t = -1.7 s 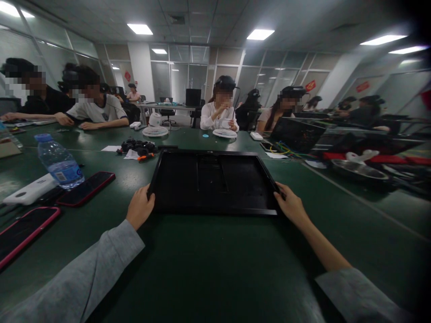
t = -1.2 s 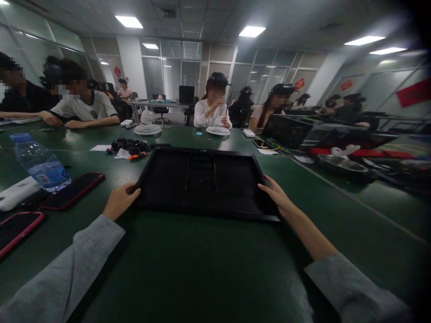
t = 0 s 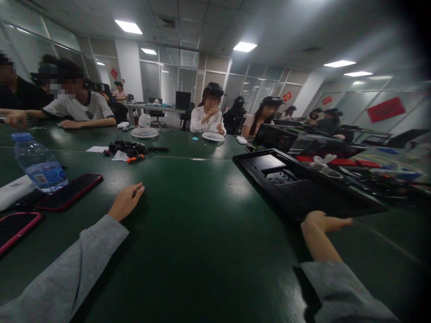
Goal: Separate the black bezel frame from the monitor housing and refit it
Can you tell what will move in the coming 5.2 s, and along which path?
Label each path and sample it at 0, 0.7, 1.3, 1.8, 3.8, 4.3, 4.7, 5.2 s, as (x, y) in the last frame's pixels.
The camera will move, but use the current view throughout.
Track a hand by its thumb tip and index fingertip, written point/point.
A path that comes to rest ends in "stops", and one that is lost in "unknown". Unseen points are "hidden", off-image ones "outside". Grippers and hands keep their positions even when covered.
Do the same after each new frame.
black bezel frame: (290, 179) (242, 176) (214, 175) (201, 196) (199, 152) (205, 172) (202, 173) (201, 179)
black monitor housing: (290, 182) (295, 184) (295, 184) (295, 184) hidden (200, 179) stops
left hand: (144, 188)/(143, 184) (144, 188)/(143, 183) (149, 188)/(148, 176) (162, 225)/(166, 204) (156, 191)/(151, 190) (163, 201)/(156, 196) (161, 207)/(156, 200) (159, 201)/(154, 194)

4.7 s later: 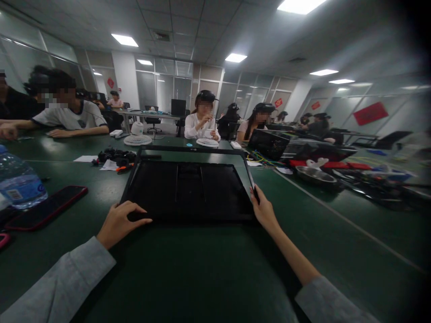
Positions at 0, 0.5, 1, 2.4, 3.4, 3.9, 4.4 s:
black bezel frame: (192, 182) (191, 188) (190, 188) (193, 198) hidden hidden (270, 176)
black monitor housing: (190, 189) (191, 190) (190, 190) (193, 199) hidden hidden (295, 194)
left hand: (148, 221)/(143, 213) (145, 214)/(141, 207) (127, 200)/(126, 197) (129, 201)/(124, 202) (126, 198)/(127, 197) (126, 198)/(127, 197) (127, 197)/(124, 192)
right hand: (251, 195)/(252, 184) (249, 198)/(249, 188) (249, 198)/(248, 188) (246, 199)/(245, 195) unknown

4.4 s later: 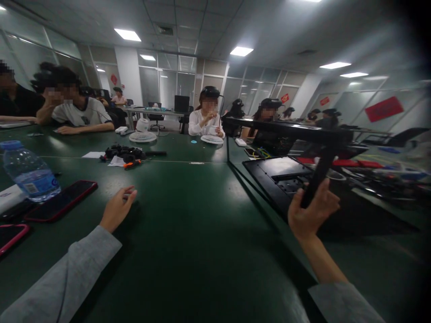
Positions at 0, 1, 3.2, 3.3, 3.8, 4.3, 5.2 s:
black bezel frame: (279, 172) (200, 199) (201, 174) (207, 174) (207, 177) (204, 182) (206, 184)
black monitor housing: (304, 191) (304, 191) hidden (238, 185) (205, 183) stops
left hand: (136, 192)/(133, 187) (137, 202)/(143, 191) (154, 203)/(148, 200) (154, 203)/(148, 199) (161, 205)/(153, 198) (166, 203)/(160, 197) (171, 212)/(165, 204)
right hand: (297, 193)/(327, 180) (256, 205)/(252, 193) unknown

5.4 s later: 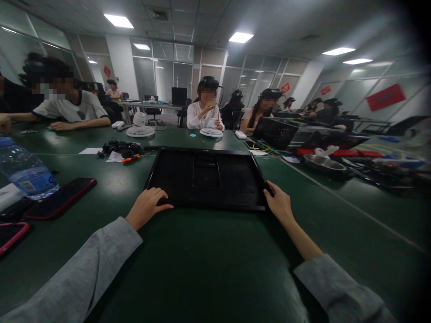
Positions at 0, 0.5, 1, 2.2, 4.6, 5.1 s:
black bezel frame: (207, 178) (207, 177) (206, 177) (202, 180) (307, 180) (314, 159)
black monitor housing: (207, 179) (207, 179) (206, 179) (202, 181) (307, 182) (306, 180)
left hand: (172, 207)/(166, 200) (151, 185)/(147, 179) (150, 187)/(147, 180) (163, 194)/(163, 176) (141, 184)/(138, 179) (142, 184)/(138, 179)
right hand: (265, 189)/(267, 180) (264, 190)/(266, 180) (264, 189)/(265, 181) (246, 186)/(253, 169) (330, 214)/(368, 219) (331, 195)/(376, 189)

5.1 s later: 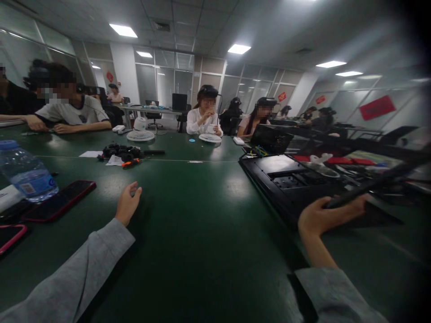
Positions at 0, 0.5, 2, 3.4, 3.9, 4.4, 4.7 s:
black bezel frame: (306, 166) (248, 161) (198, 190) (201, 188) (203, 176) (197, 153) (204, 158)
black monitor housing: (300, 187) (300, 187) (300, 187) (300, 187) (272, 183) (247, 179) (209, 186)
left hand: (141, 187)/(138, 183) (141, 185)/(136, 179) (144, 194)/(142, 186) (165, 213)/(159, 208) (162, 200)/(156, 199) (154, 191)/(149, 191) (157, 194)/(149, 192)
right hand: (323, 202)/(364, 196) (290, 186)/(315, 174) (255, 202)/(253, 190) unknown

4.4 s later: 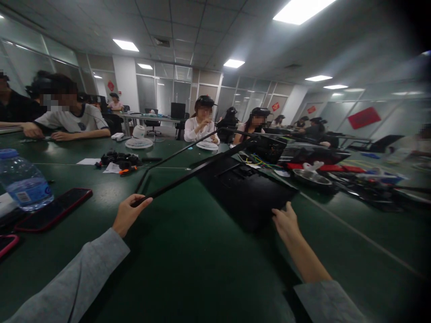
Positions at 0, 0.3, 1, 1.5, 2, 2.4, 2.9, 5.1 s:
black bezel frame: (194, 161) (200, 166) (205, 185) (205, 191) (204, 193) (199, 190) (196, 192) (230, 170)
black monitor housing: (242, 187) (205, 194) (204, 191) (205, 193) (203, 194) (199, 192) (196, 193) (284, 192)
left hand: (151, 199)/(146, 199) (153, 202)/(146, 199) (162, 215)/(156, 207) (163, 218)/(161, 210) (146, 200)/(144, 192) (143, 199)/(140, 195) (139, 198)/(133, 191) (152, 199)/(150, 193)
right hand: (271, 207)/(286, 194) (255, 206)/(257, 192) (260, 199)/(262, 190) (258, 201)/(260, 193) (261, 206)/(260, 198) (256, 203)/(254, 195) (249, 203)/(252, 195) (275, 193)/(297, 181)

